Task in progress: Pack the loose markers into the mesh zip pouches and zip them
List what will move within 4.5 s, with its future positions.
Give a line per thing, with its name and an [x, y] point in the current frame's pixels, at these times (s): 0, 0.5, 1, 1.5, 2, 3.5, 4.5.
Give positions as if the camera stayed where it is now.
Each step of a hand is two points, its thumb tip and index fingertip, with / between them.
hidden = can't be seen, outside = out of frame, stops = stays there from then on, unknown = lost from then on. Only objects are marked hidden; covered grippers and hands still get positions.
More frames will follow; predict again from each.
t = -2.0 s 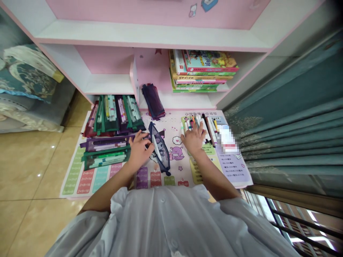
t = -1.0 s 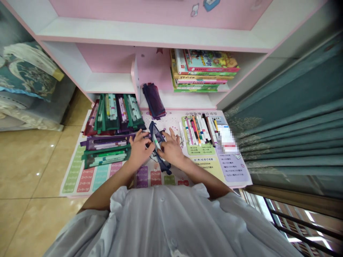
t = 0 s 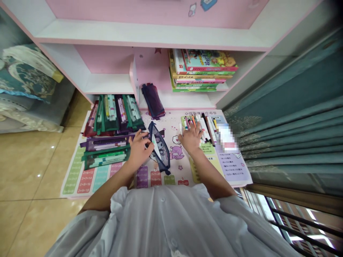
white marker: [181, 130] [166, 143] [156, 143] [156, 146] [156, 146] hidden hidden
white marker with teal band: hidden hidden [179, 131] [179, 131] [179, 131] [159, 146] hidden
bright pink marker: [186, 130] [186, 130] [186, 130] [186, 130] [186, 130] [186, 128] [159, 143]
right hand: [179, 135]/[182, 135] [165, 143]/[168, 148] [156, 150]/[159, 151] [178, 130]/[180, 131] [178, 134]/[179, 136] [184, 132]/[186, 131] [161, 147]/[163, 150]

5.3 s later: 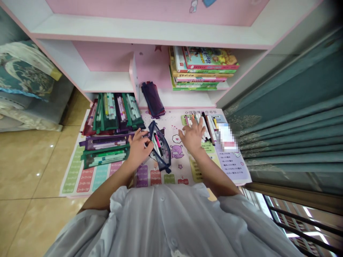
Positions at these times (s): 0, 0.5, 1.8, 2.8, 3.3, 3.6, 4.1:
white marker with purple-pink trim: [188, 127] [188, 125] [158, 140] [161, 146] [161, 146] hidden hidden
white marker with black tip: hidden hidden [190, 128] [190, 128] [187, 129] [163, 138] [158, 143]
right hand: [180, 130]/[181, 132] [187, 130]/[190, 131] [157, 146]/[160, 147] [189, 133]/[193, 133] [186, 132]/[187, 136] [164, 143]/[168, 148] [155, 145]/[157, 146]

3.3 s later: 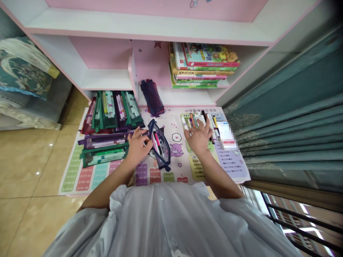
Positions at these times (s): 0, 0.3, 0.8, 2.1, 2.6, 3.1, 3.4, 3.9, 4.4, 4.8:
white marker with black tip: [186, 128] [162, 136] [158, 142] [156, 146] hidden hidden hidden hidden hidden hidden
white marker with dark cap: hidden [187, 128] [187, 128] [185, 126] [159, 138] [157, 138] [159, 141] hidden hidden hidden
left hand: [149, 141]/[149, 146] [150, 141]/[149, 146] [149, 142]/[149, 146] [149, 142]/[149, 146] [149, 141]/[149, 146] [148, 141]/[149, 145] [148, 141]/[149, 144] [155, 145]/[156, 147] [163, 159]/[159, 154] [165, 161]/[159, 154]
right hand: [186, 130]/[187, 134] [164, 141]/[167, 146] [155, 144]/[157, 144] [185, 131]/[186, 132] [161, 144]/[164, 147] [157, 144]/[161, 145] [163, 138]/[166, 142] [161, 147]/[162, 152] [165, 147]/[164, 151] [165, 147]/[164, 152]

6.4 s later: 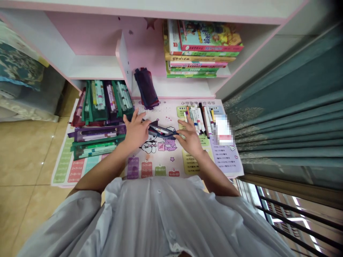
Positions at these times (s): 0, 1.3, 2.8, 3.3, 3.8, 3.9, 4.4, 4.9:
navy mesh zip pouch: [160, 131] [151, 130] [151, 130] [152, 130] stops
left hand: [147, 127]/[152, 125] [173, 134]/[171, 136] [169, 135]/[169, 138] [168, 134]/[167, 137] [167, 134]/[166, 137] [166, 134]/[165, 137] [164, 133]/[163, 137] [162, 133]/[162, 137]

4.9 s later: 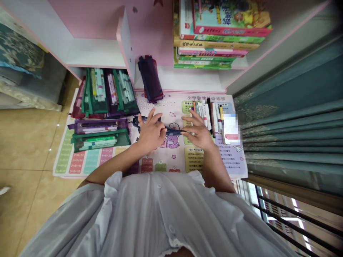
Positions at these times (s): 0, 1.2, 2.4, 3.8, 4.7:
left hand: [164, 129]/[164, 133] [159, 129]/[158, 133] [152, 129]/[151, 133] [147, 129]/[146, 134] [143, 128]/[142, 133]

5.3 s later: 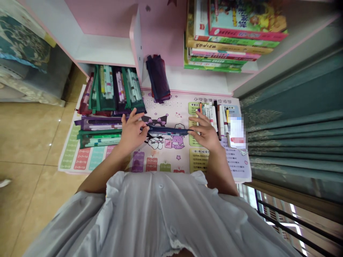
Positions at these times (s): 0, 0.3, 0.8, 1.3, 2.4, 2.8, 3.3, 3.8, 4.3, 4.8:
navy mesh zip pouch: [166, 131] [166, 131] [165, 131] [165, 131] [163, 130] [162, 133] [126, 129] [100, 126] [104, 124] [99, 125]
left hand: [147, 127]/[146, 131] [146, 127]/[145, 132] [143, 127]/[143, 130] [141, 126]/[140, 129] [135, 124]/[134, 128] [141, 132]/[144, 129] [99, 116]/[96, 121] unknown
right hand: [188, 132]/[188, 132] [188, 132]/[188, 133] [188, 132]/[188, 132] [188, 132]/[188, 132] [189, 132]/[188, 132] [189, 132]/[188, 132] [159, 123]/[160, 125] [125, 112]/[127, 114] [125, 113]/[128, 111] [151, 112]/[153, 111]

